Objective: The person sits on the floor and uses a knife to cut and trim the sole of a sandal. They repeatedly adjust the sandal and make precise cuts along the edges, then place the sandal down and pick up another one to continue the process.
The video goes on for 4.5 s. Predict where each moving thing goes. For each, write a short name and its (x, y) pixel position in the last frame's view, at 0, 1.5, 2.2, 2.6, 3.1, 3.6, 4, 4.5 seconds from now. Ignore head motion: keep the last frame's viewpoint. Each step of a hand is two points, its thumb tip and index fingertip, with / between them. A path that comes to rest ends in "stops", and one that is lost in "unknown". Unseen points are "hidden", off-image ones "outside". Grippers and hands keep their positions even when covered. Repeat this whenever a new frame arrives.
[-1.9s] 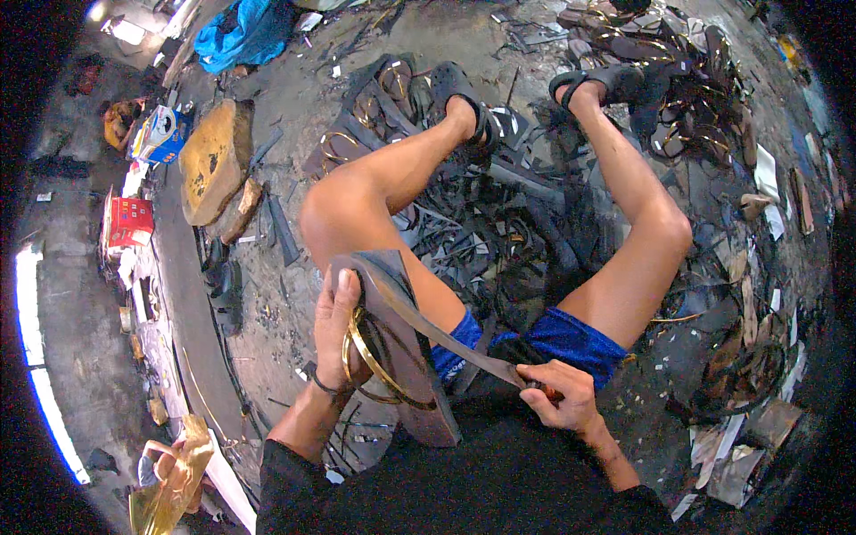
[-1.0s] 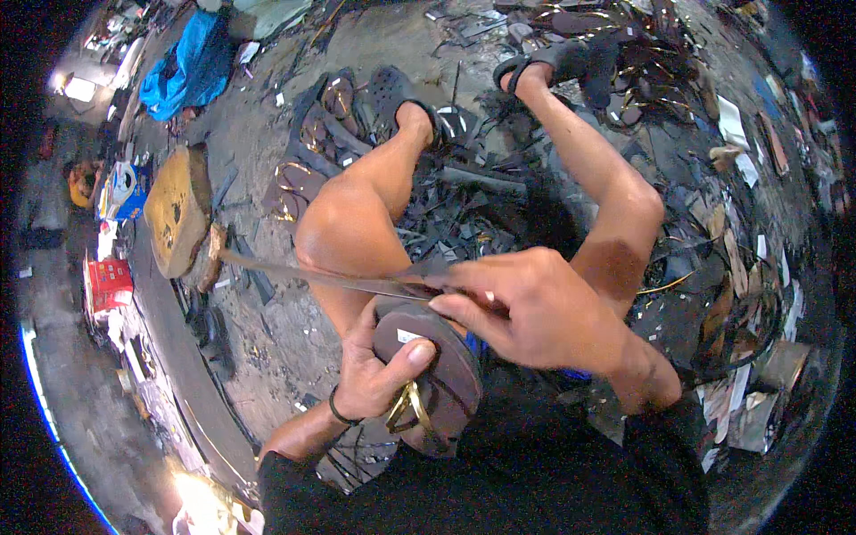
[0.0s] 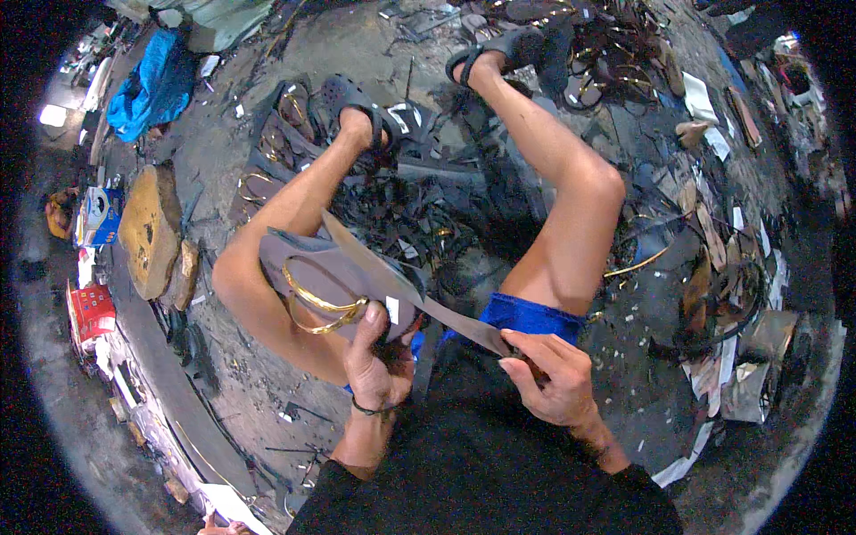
long curved knife with orange handle: (435, 310) (332, 285) (381, 193) (385, 350) (362, 337) (311, 267) (503, 200) (435, 268)
brown sandal with gold straps: (341, 281) (332, 311) (352, 335) (353, 390) (364, 390) (380, 376) (318, 237) (332, 252)
left hand: (368, 304)/(379, 290) (329, 343)/(357, 334) (302, 278)/(310, 265) (270, 314)/(304, 301) (302, 324)/(309, 308) (332, 341)/(344, 303) (335, 224)/(343, 205) (346, 243)/(364, 224)
right hand: (503, 360)/(509, 332) (400, 317)/(385, 282) (416, 263)/(438, 206) (454, 374)/(451, 347) (462, 351)/(463, 312) (393, 287)/(390, 254) (534, 283)/(541, 248) (492, 332)/(506, 306)

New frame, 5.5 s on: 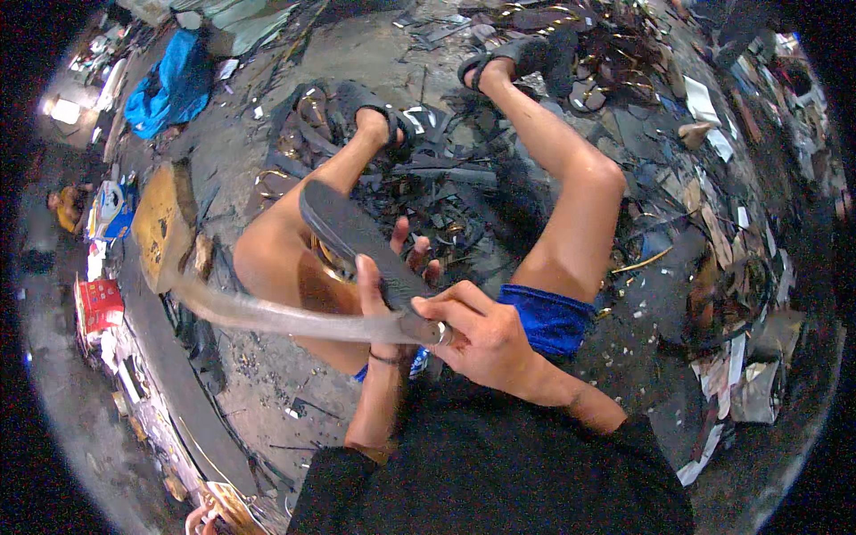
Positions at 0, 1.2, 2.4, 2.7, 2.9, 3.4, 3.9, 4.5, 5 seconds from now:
long curved knife with orange handle: (328, 325) (667, 57) (511, 119) (517, 226) (502, 237) (478, 205) (458, 182) (445, 182) (432, 175)
brown sandal with gold straps: hidden (241, 228) (270, 103) (435, 170) (434, 174) (426, 176) (424, 183) (413, 180) (406, 177)
brown sandal with gold straps: hidden (254, 198) (336, 57) (484, 155) (482, 154) (476, 152) (475, 163) (481, 151) (481, 151)
left hand: (367, 263)/(392, 221) (206, 331)/(206, 318) (265, 119)/(279, 121) (433, 168)/(432, 175) (441, 173)/(441, 177) (434, 175)/(435, 177) (435, 181)/(433, 186) (433, 181)/(429, 180) (426, 180)/(426, 183)
right hand: (427, 333)/(427, 298) (660, 66)/(624, 54) (492, 209)/(492, 181) (518, 289)/(528, 272) (511, 300)/(523, 290) (484, 249)/(501, 242) (468, 217)/(477, 229) (449, 216)/(452, 227) (431, 207)/(432, 215)

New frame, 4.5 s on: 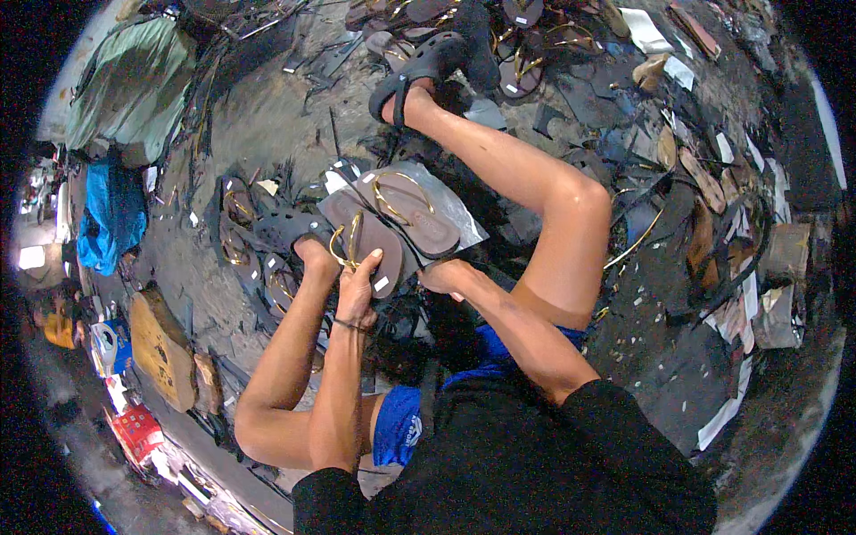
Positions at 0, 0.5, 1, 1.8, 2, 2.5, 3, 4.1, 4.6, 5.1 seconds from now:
long curved knife with orange handle: (395, 234) (379, 228) (374, 228) (340, 291) (393, 211) (394, 328) (408, 434) hidden (395, 383) (392, 422)
brown sandal with gold straps: (362, 243) (354, 243) (348, 245) (412, 378) (416, 365) (413, 380) (381, 459) (322, 399) (314, 363) (343, 381)
left hand: (378, 253)/(376, 246) (371, 252)/(374, 250) (366, 249)/(372, 249) (367, 354)/(352, 336) (373, 351)/(355, 333) (349, 375)/(338, 367) (301, 455)/(308, 429) (378, 500)/(318, 458) (295, 387)/(315, 349) (344, 412)/(360, 392)
right hand: (411, 272)/(420, 274) (391, 265)/(396, 267) (379, 247)/(379, 249) (356, 346)/(370, 341) (380, 289)/(381, 308) (437, 406)/(439, 389) (489, 438)/(476, 424) (412, 434)/(344, 374) (471, 411)/(463, 379) (470, 440)/(459, 421)

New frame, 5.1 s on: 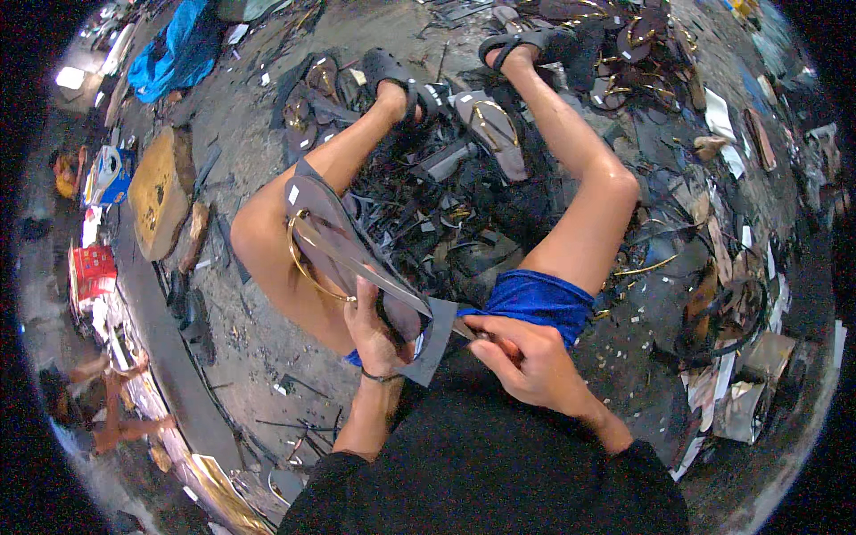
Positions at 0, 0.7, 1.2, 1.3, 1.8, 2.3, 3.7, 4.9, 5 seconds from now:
long curved knife with orange handle: (408, 297) (344, 245) (355, 185) (359, 191) (391, 312) (380, 276) (474, 271) (365, 243) (350, 226)
brown sandal with gold straps: (350, 265) (342, 270) (396, 314) (363, 311) (356, 338) (375, 334) (363, 208) (354, 276) (351, 272)
left hand: (352, 278)/(375, 269) (333, 282)/(373, 291) (338, 271)/(341, 247) (296, 236)/(307, 232) (288, 267)/(298, 254) (338, 281)/(335, 266) (386, 216)/(406, 203) (359, 313)/(388, 313) (358, 314)/(387, 312)
right hand: (480, 346)/(477, 320) (406, 277)/(400, 246) (406, 259)/(412, 222) (444, 269)/(440, 228) (464, 347)/(468, 317) (487, 312)/(480, 273) (520, 338)/(527, 313) (415, 281)/(414, 258) (396, 259)/(395, 239)

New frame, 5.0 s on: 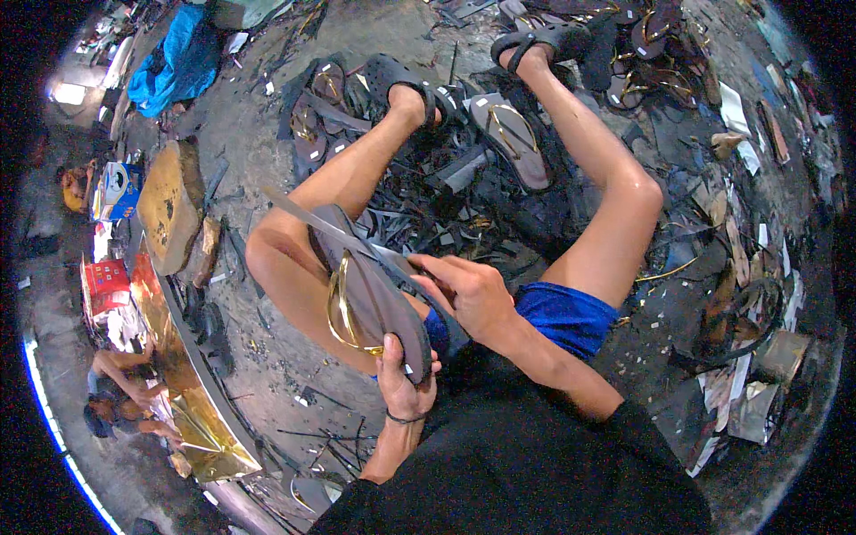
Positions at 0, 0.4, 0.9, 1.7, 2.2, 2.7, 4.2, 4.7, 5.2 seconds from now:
long curved knife with orange handle: (368, 250) (333, 222) (373, 190) (600, 197) (640, 168) hidden (400, 262) (386, 175) (494, 325)
brown sandal with gold straps: (370, 294) (360, 291) (367, 313) hidden hidden hidden hidden hidden hidden
brown sandal with gold straps: (510, 140) (510, 140) (510, 140) (482, 125) (434, 165) (389, 225) (383, 279) (357, 303) (368, 326)
left hand: (380, 336)/(409, 333) (360, 332)/(395, 326) (387, 343)/(408, 339) (500, 164)/(478, 161) (445, 197)/(447, 182) (408, 224)/(416, 208) (379, 294)/(411, 297) (398, 328)/(394, 318) (278, 277)/(302, 254)
right hand: (417, 283)/(416, 261) (374, 245)/(376, 225) (382, 203)/(395, 205) (598, 230)/(591, 234) (641, 244)/(619, 219) (556, 237)/(565, 207) (457, 310)/(447, 269) (410, 202)/(410, 213) (479, 347)/(482, 314)

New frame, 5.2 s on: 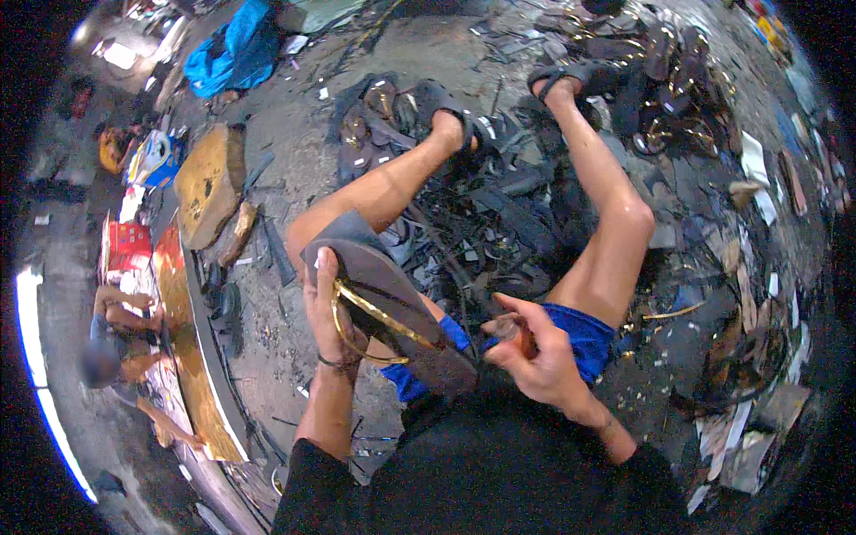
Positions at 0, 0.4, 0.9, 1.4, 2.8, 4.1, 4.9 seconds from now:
long curved knife with orange handle: (506, 329) (449, 345) (412, 278) (491, 230) (456, 300) (401, 259) (437, 309)
brown sandal with gold straps: (391, 314) (397, 352) (420, 343) (412, 292) (414, 308) (404, 317) (380, 348)
left hand: (315, 256)/(340, 242) (337, 282)/(349, 271) (408, 303)/(401, 277) (457, 293)/(449, 248) (416, 323)/(429, 311) (393, 313)/(402, 303) (327, 259)/(347, 253)
right hand: (489, 346)/(495, 318) (512, 381)/(516, 357) (499, 315)/(499, 288) (494, 245)/(464, 204) (492, 338)/(497, 323) (448, 290)/(450, 269) (503, 349)/(503, 320)

